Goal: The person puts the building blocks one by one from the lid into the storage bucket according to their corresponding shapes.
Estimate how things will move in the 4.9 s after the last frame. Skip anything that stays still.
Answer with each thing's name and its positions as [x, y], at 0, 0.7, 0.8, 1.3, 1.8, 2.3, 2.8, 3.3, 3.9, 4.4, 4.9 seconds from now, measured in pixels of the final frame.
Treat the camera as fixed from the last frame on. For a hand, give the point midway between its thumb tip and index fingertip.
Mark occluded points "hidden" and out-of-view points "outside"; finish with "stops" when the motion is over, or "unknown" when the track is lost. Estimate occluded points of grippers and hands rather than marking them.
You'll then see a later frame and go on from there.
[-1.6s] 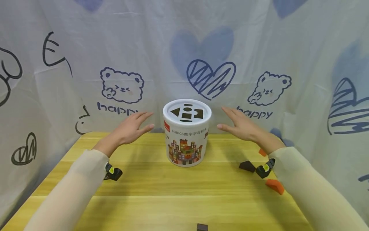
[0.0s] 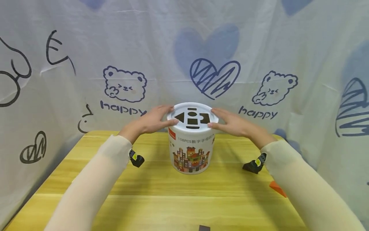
white storage bucket with shape-sorter lid: [191, 139] [194, 149] [194, 150] [196, 156] stops
left hand: [175, 114] [177, 123] [177, 125] [178, 130] stops

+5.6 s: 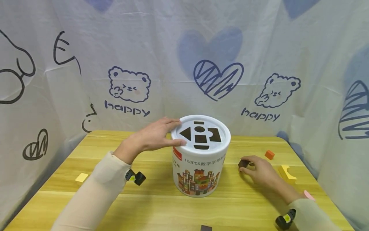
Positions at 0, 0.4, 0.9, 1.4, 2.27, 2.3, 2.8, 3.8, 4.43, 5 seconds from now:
dark brown triangular block: [244, 164] [242, 157] [246, 143] [240, 124] [202, 122] [201, 121] [190, 125] [185, 131] hidden hidden
right hand: [236, 161] [236, 154] [239, 141] [236, 124] [202, 122] [200, 122] [189, 125] [184, 133] [191, 131] [214, 128]

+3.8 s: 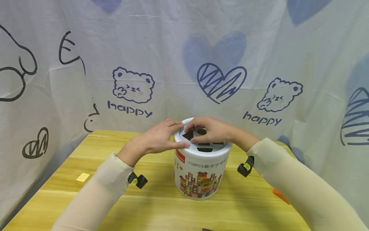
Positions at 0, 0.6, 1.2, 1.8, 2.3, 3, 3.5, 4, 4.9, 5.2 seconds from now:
right hand: [187, 136] [194, 134] [216, 131] [242, 141] [256, 157] [271, 181] [277, 188] [277, 190] [273, 190] [270, 190]

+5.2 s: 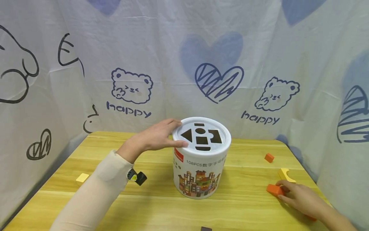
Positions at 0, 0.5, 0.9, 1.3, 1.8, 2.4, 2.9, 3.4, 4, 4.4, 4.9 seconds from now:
orange triangular block: [275, 191] [270, 191] [265, 182] [258, 171] [253, 156] [233, 135] [210, 127] [193, 127] [188, 131] [186, 133] hidden
right hand: [269, 189] [261, 187] [257, 178] [251, 168] [246, 152] [227, 133] [205, 125] [190, 126] [185, 130] [184, 133] [183, 133]

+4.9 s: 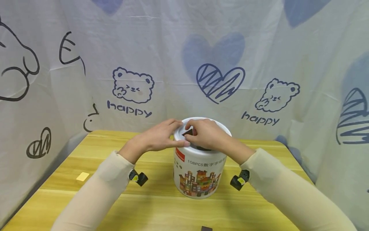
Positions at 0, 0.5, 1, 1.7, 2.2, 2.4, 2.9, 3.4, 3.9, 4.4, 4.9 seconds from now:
dark brown rectangular block: [206, 229] [206, 229] [206, 229] [206, 229] [206, 229] [206, 229] [206, 229] [206, 229] [206, 230] [207, 229] [211, 212]
right hand: [184, 133] [192, 131] [204, 138] [215, 163] [211, 194] [208, 204] [204, 217] [204, 222] [204, 222] [203, 224] [206, 205]

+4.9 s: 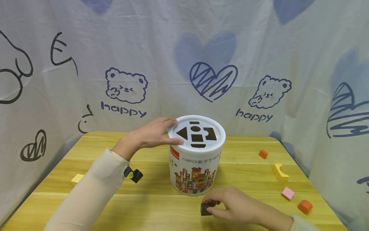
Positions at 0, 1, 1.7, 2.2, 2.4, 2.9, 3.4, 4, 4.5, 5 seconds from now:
dark brown rectangular block: [206, 209] [208, 164] [204, 131] [199, 116] [197, 115] [196, 119] [195, 119] hidden hidden hidden
right hand: [202, 202] [205, 160] [201, 129] [197, 114] [195, 112] [193, 116] [193, 118] [191, 122] [195, 119] [209, 119]

